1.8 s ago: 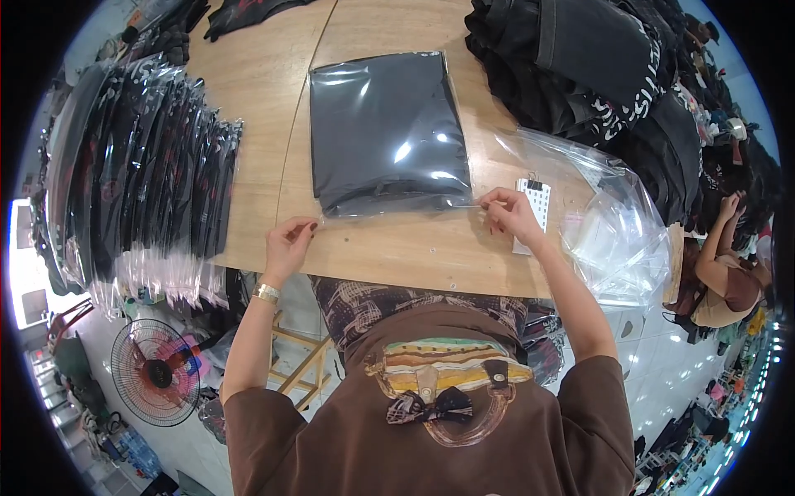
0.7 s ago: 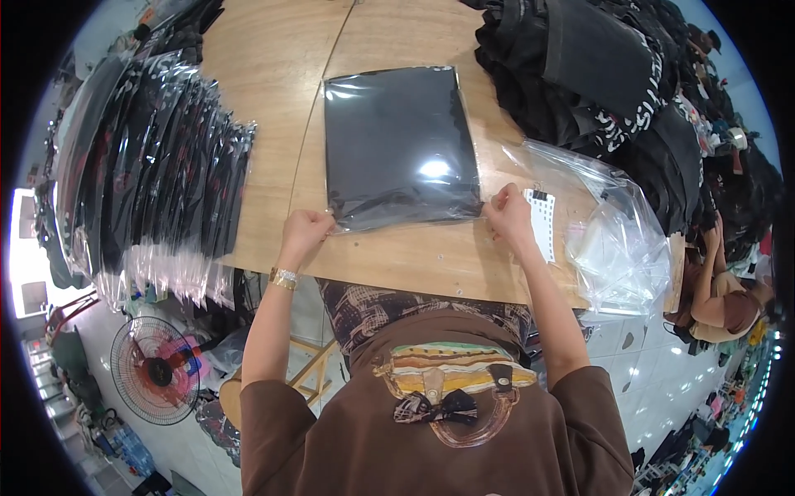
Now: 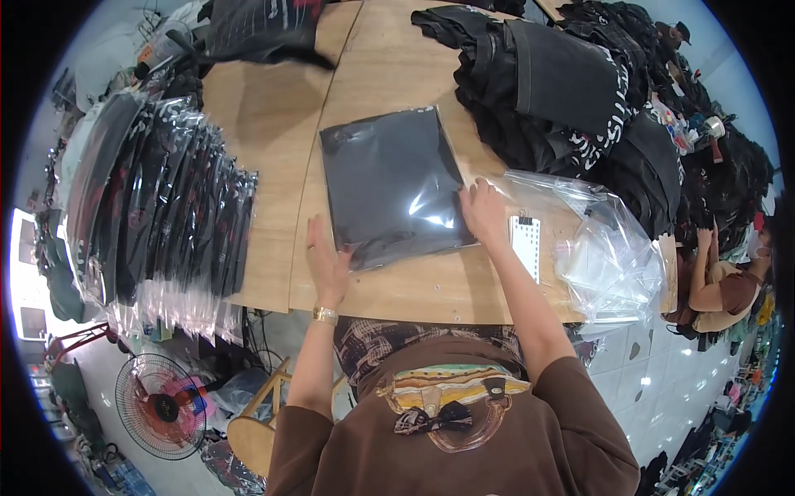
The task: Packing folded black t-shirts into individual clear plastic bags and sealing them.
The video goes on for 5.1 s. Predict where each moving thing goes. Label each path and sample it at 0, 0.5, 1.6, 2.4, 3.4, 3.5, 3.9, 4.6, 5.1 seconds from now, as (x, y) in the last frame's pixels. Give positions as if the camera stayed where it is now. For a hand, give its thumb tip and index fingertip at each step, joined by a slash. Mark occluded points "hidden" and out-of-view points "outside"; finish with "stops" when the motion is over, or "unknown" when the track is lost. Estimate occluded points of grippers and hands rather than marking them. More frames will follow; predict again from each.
black t-shirt in clear plastic bag: (396, 186) hidden (381, 194) stops
size sticker sheets with binder clip: (524, 248) (524, 248) (522, 247) (500, 248) (500, 256) (503, 254) (502, 248) stops
left hand: (348, 244)/(322, 218) (302, 243)/(288, 234) (504, 256)/(506, 253) (491, 248)/(468, 253) (489, 261)/(472, 252) (485, 259)/(469, 252) (492, 257)/(481, 268) (490, 282)/(489, 287) (491, 280)/(491, 285)
right hand: (463, 193)/(473, 183) (361, 87)/(361, 74) (518, 279)/(531, 273) (506, 285)/(507, 278) (516, 314)/(520, 306) (507, 292)/(511, 282) (510, 284)/(510, 275) (501, 289)/(503, 281) (503, 289)/(506, 280)

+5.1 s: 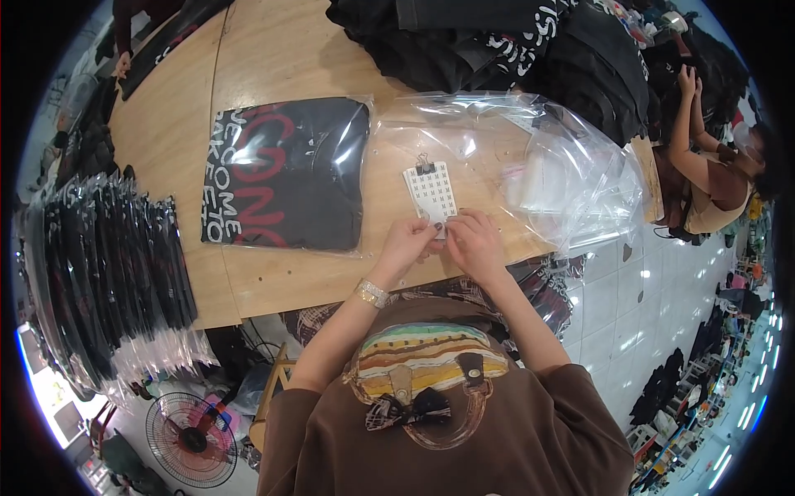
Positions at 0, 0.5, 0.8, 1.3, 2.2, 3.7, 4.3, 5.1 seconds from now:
black t-shirt in clear plastic bag: (287, 174) (287, 174) (287, 174) (287, 174) (280, 176) outside hidden hidden
folded black t-shirt: (472, 15) (472, 15) (472, 15) (472, 15) (472, 15) (472, 15) (472, 15) outside
left hand: (436, 228)/(439, 233) (437, 226)/(442, 233) (438, 225)/(443, 236) (440, 228)/(444, 234) (404, 271)/(407, 264) outside (138, 376)/(128, 378) (380, 9)/(374, 27)
right hand: (451, 236)/(450, 225) (454, 235)/(452, 225) (456, 234)/(452, 225) (459, 224)/(455, 218) (346, 209)/(342, 205) (337, 162)/(322, 155) (474, 220)/(477, 209) (483, 44)/(476, 46)

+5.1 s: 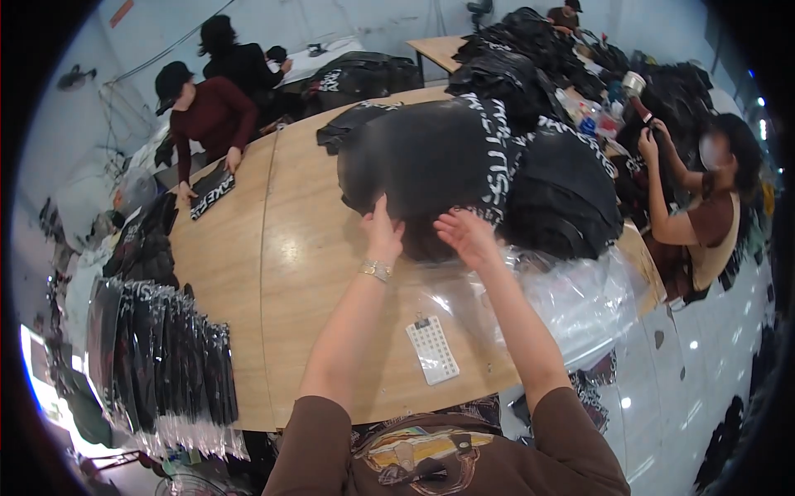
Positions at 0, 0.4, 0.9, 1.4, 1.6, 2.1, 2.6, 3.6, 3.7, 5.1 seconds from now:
folded black t-shirt: (435, 155) (430, 154) (438, 183) (424, 213) (347, 317) (325, 351) (324, 331) (321, 332) (321, 332) (336, 348)
clear plastic bag: (534, 298) (534, 298) (534, 298) (534, 298) (534, 298) (534, 298) (534, 298) (534, 298) (534, 298) (484, 278)
left hand: (378, 193)/(377, 206) (373, 201)/(372, 205) (366, 165)/(336, 156) (358, 208)/(343, 215) (299, 334)/(293, 347) (347, 414)/(337, 402) (317, 347)/(309, 343) (325, 351)/(318, 351) (325, 352)/(318, 351) (382, 366)/(374, 341)
right hand: (455, 211)/(452, 212) (408, 197)/(401, 205) (441, 236)/(445, 232) (452, 277)/(455, 269) (401, 330)/(404, 316) (384, 398)/(364, 382) (355, 331)/(351, 324) (368, 380)/(366, 376) (365, 379)/(365, 375) (499, 238)/(505, 234)

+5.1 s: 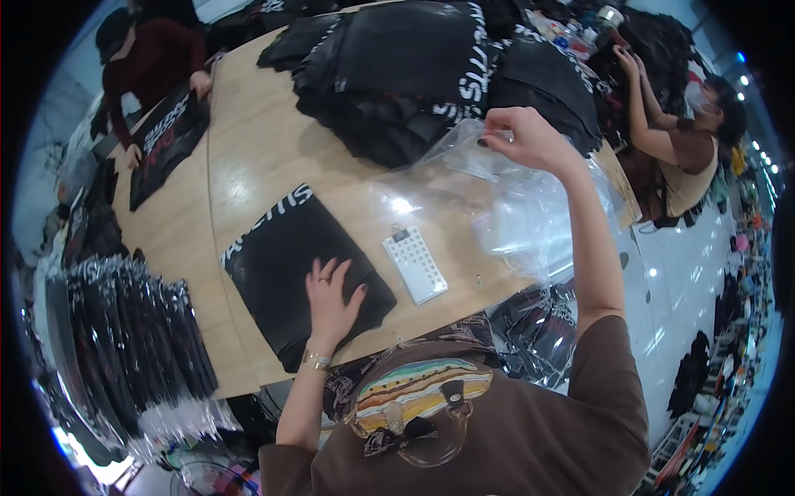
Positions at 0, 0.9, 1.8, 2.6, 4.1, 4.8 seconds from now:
clear plastic bag: (478, 180) (283, 190) (285, 224) (278, 213) (271, 157) (276, 153)
left hand: (363, 291)/(350, 264) (265, 264)/(265, 263) (294, 272)/(266, 254) (299, 252)/(301, 245) (247, 220)/(218, 201) (245, 222)/(220, 195)
right hand: (491, 137)/(496, 134) (315, 177)/(322, 180) (327, 219)/(336, 219) (338, 239)/(339, 197) (327, 168)/(329, 164) (338, 177)/(340, 175)

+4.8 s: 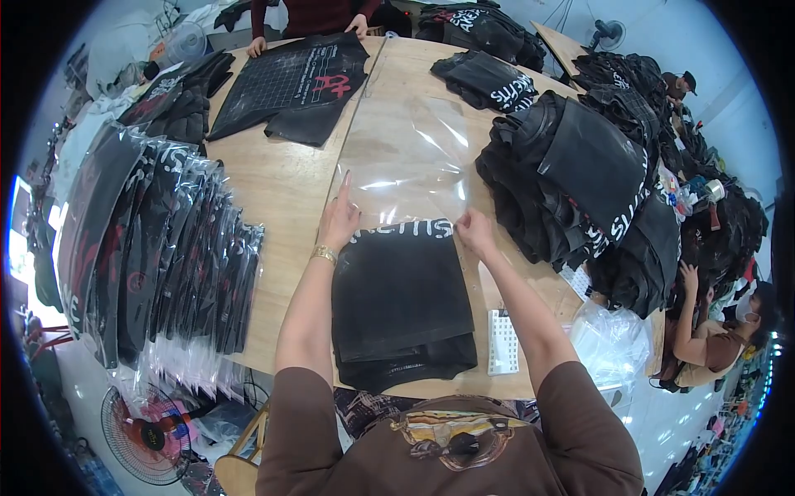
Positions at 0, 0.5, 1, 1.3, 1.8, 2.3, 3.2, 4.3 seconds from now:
folded black t-shirt: (402, 304) (402, 304) (402, 304) (392, 298) (394, 293) (390, 294) (392, 318) (401, 310)
clear plastic bag: (405, 164) (395, 161) (390, 162) (388, 159) (395, 156) (387, 160) (393, 213) (393, 252)
left hand: (354, 214)/(346, 174) (338, 221)/(345, 192) (336, 225)/(342, 191) (329, 224)/(344, 193) (325, 233)/(344, 203) (331, 230)/(320, 216) (328, 286)/(329, 291) (333, 331)/(332, 333)
right hand: (460, 224)/(462, 224) (441, 235)/(441, 231) (367, 232)/(365, 225) (376, 221)/(376, 213) (454, 213)/(461, 204) (450, 219)/(452, 221) (465, 298)/(465, 300) (476, 305)/(476, 309)

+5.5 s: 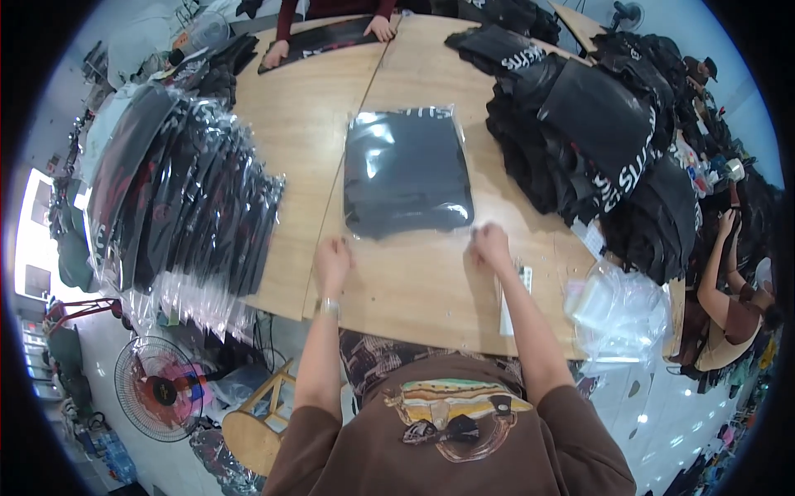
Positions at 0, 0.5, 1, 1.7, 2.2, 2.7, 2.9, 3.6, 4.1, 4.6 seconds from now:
folded black t-shirt: (406, 174) (401, 170) (400, 173) (403, 171) (400, 179) (405, 188) (408, 193) stops
clear plastic bag: (406, 177) (403, 182) (404, 184) (404, 181) (402, 189) (408, 195) stops
left hand: (337, 229)/(342, 235) (349, 256)/(351, 264) (346, 259)/(350, 273) (342, 260)/(351, 268) (334, 259)/(336, 251) (335, 282)/(338, 275) (344, 285)/(346, 278) (343, 274)/(344, 276) (338, 261)/(341, 270) (341, 259)/(342, 269)
right hand: (476, 214)/(477, 220) (452, 234)/(455, 230) (356, 269)/(357, 263) (433, 249)/(431, 241) (592, 230)/(597, 221) (496, 253)/(487, 246) (499, 256)/(494, 249) (494, 250)/(491, 246) (487, 240)/(485, 241) (496, 230)/(506, 229)

